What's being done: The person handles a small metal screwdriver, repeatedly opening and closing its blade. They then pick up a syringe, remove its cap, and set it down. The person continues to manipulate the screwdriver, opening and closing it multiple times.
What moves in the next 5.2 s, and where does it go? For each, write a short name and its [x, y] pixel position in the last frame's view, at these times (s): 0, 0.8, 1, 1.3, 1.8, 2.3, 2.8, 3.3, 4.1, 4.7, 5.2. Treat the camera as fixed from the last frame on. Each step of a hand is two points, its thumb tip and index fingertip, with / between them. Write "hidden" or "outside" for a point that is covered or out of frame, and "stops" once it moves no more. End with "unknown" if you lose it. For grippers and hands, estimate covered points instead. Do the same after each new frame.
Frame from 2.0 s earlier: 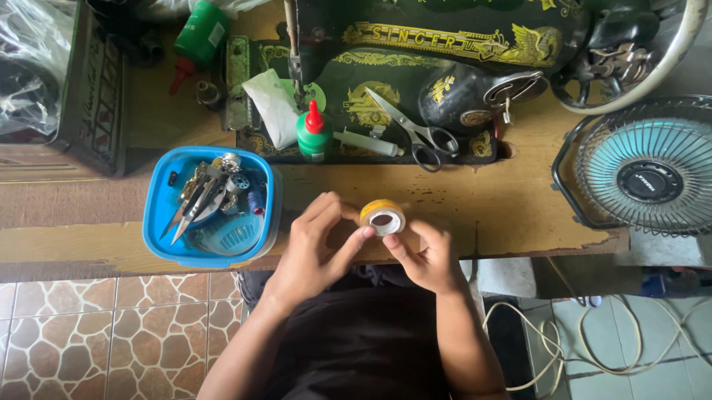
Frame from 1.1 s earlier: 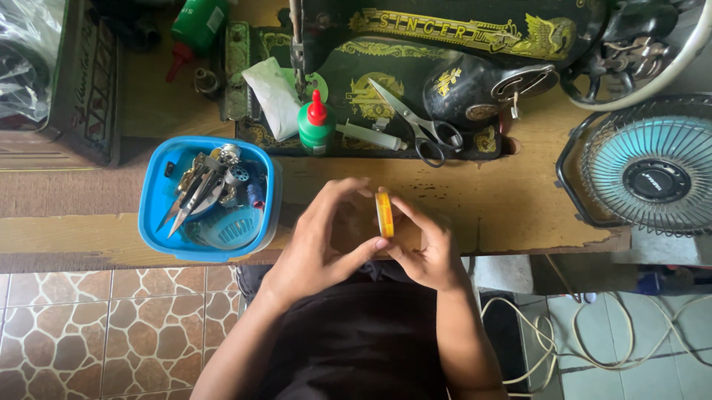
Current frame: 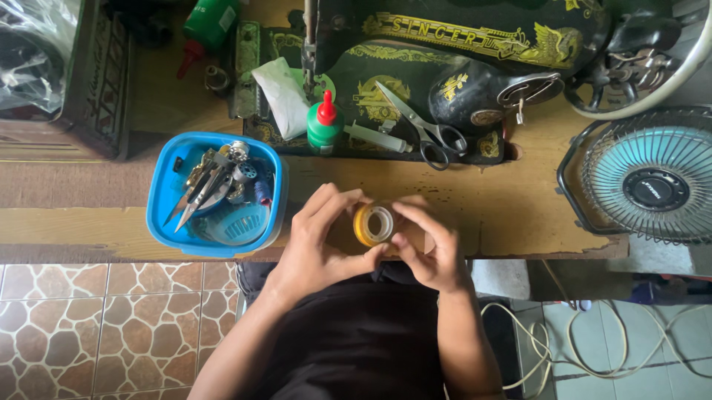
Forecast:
small yellow tape roll: [374, 224] [381, 214] [379, 211] [381, 211] [396, 181] [380, 172] [381, 182] stops
metal thread snips: [199, 194] [199, 194] [199, 194] [199, 194] [199, 194] [199, 194] [199, 194] [199, 194] [186, 207] [408, 290] [426, 234]
left hand: [382, 249]/[362, 195] [375, 228]/[371, 186] [372, 221]/[360, 189] [368, 225]/[360, 197] [361, 215]/[356, 201] [341, 241]/[338, 226] [136, 256]/[103, 239] [162, 252]/[121, 229] [106, 281]/[83, 286] [323, 334]/[315, 328] [384, 267]/[373, 234]
right hand: [393, 236]/[392, 204] [394, 238]/[395, 199] [391, 233]/[394, 204] [380, 236]/[391, 183] [385, 203]/[397, 162] [365, 190]/[365, 153] [232, 258]/[208, 233] [216, 273]/[186, 256] [240, 263]/[221, 255] [374, 344]/[354, 297] [409, 255]/[408, 228]

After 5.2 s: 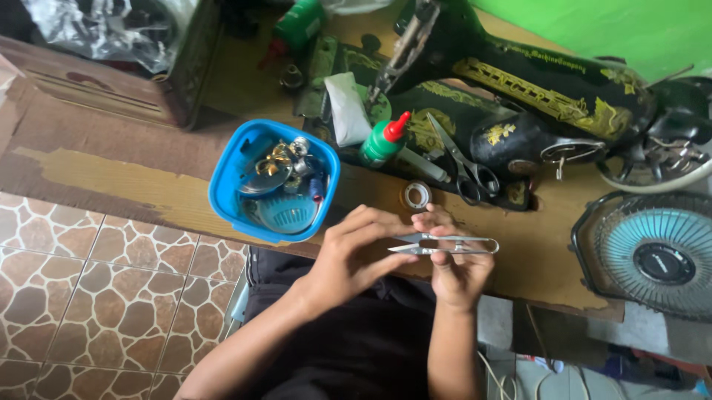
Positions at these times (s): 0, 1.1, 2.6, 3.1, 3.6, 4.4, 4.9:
metal thread snips: [443, 243] [410, 241] [379, 236] stops
left hand: [409, 262]/[406, 229] [394, 249]/[395, 224] [386, 238]/[389, 207] [386, 240]/[390, 226] stops
right hand: [433, 255]/[434, 231] [417, 250]/[416, 228] [388, 246]/[383, 236] [384, 246]/[384, 240] [387, 248]/[387, 232] [391, 253]/[390, 231] [392, 251]/[388, 234]

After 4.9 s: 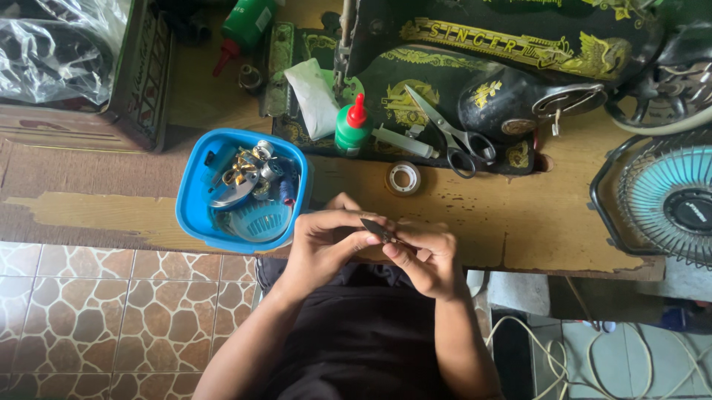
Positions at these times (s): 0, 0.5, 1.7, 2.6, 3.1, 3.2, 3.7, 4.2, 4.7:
left hand: [378, 239]/[382, 220] [377, 232]/[378, 215] [381, 225]/[380, 219] [381, 241]/[383, 217] [379, 240]/[380, 217] [379, 238]/[379, 219] stops
right hand: [387, 247]/[381, 228] [384, 239]/[378, 235] [399, 228]/[386, 239] [390, 234]/[397, 209] [388, 234]/[395, 210] [388, 234]/[390, 213] [389, 230]/[389, 211] stops

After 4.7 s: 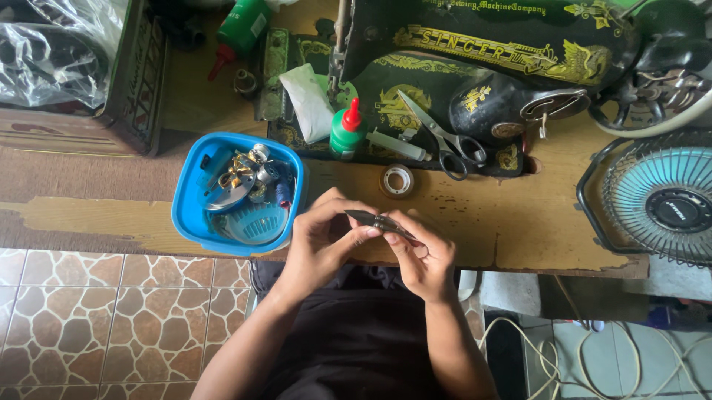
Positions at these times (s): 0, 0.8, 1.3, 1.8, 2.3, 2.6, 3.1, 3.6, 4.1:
metal thread snips: [380, 223] [383, 220] [373, 215] [354, 203] [394, 218] [394, 236] [397, 227] [395, 221] [380, 218]
left hand: [377, 234]/[377, 214] [377, 233]/[376, 211] [369, 224]/[367, 197] [360, 212]/[367, 190] [385, 243]/[388, 214] [388, 262]/[392, 227] [383, 245]/[386, 221] [383, 238]/[382, 215] [365, 226]/[362, 199]
right hand: [391, 231]/[391, 210] [390, 236]/[394, 209] [381, 237]/[383, 219] [392, 225]/[392, 213] [391, 241]/[397, 202] [395, 249]/[394, 225] [396, 233]/[397, 220] [394, 237]/[402, 221] [387, 237]/[395, 206]

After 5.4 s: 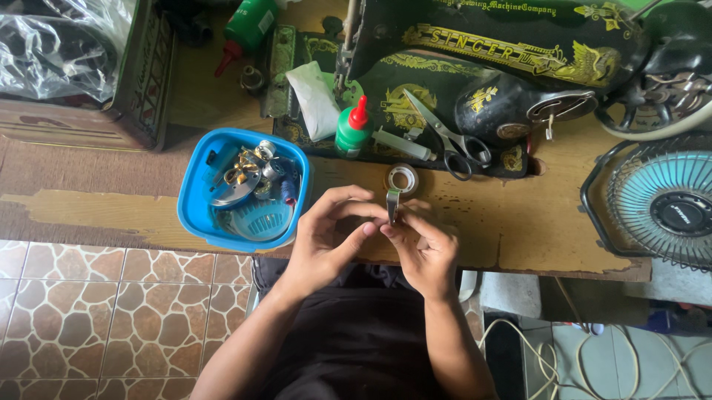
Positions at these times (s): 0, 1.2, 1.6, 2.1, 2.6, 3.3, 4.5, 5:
metal thread snips: [393, 206] [396, 204] [396, 202] [368, 213] [371, 212] [369, 210] [388, 214] [394, 213]
left hand: [371, 229]/[368, 196] [370, 228]/[368, 196] [372, 228]/[368, 196] [377, 231]/[378, 211] [383, 236]/[386, 213] [380, 236]/[384, 213] [379, 226]/[376, 210] [378, 224]/[377, 212]
right hand: [384, 226]/[390, 208] [387, 224]/[394, 204] [387, 222]/[393, 205] [374, 241]/[386, 212] [379, 232]/[387, 219] [376, 234]/[386, 215] [434, 215]/[430, 208] [408, 222]/[410, 209]

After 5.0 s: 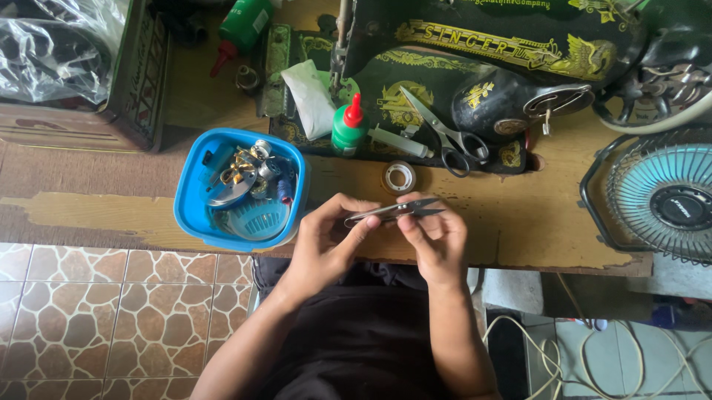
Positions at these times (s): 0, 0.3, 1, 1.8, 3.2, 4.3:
metal thread snips: [392, 211] [395, 217] [404, 227] [385, 216] [381, 219] [380, 210]
right hand: [405, 220]/[408, 208] [403, 228]/[405, 213] [389, 241]/[388, 221] [378, 237]/[382, 221] [375, 227]/[376, 216] [385, 227]/[384, 222]

